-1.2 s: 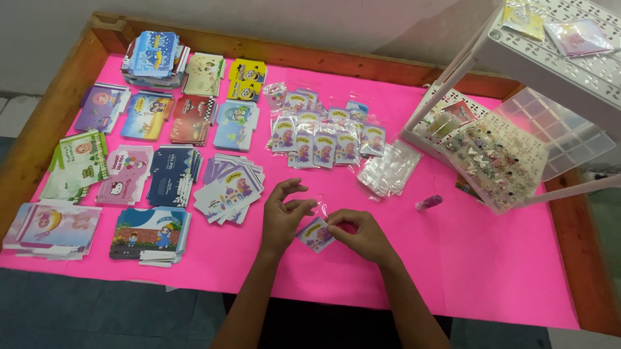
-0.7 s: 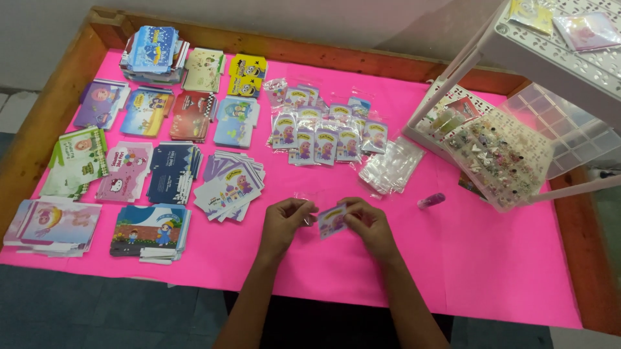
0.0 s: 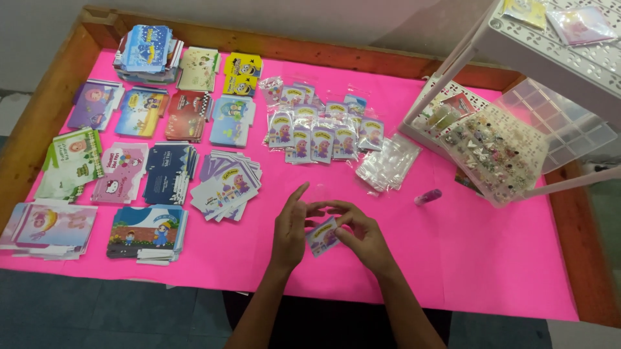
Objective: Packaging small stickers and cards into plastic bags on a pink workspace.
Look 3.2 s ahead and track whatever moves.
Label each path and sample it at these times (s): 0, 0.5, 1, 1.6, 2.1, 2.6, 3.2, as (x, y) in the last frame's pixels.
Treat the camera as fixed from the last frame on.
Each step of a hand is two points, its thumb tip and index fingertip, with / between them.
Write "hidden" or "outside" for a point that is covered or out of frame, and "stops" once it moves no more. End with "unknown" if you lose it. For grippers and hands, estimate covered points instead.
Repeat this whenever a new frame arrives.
purple cartoon card packet: (323, 237) (342, 231) (349, 184) (335, 184) (334, 196) (325, 220) (322, 228)
small clear plastic bag: (316, 208) (326, 221) (318, 218) (317, 217) (323, 219) stops
left hand: (302, 202)/(308, 186) (331, 214)/(330, 206) (329, 212)/(323, 211) (327, 211)/(320, 208) (332, 213)/(327, 209) (332, 208)/(329, 205) (325, 207)/(323, 204)
right hand: (332, 231)/(332, 232) (348, 222)/(346, 225) (361, 192)/(360, 196) (343, 191)/(342, 193) (345, 196)/(352, 171) (334, 207)/(339, 201) (335, 219)/(337, 200)

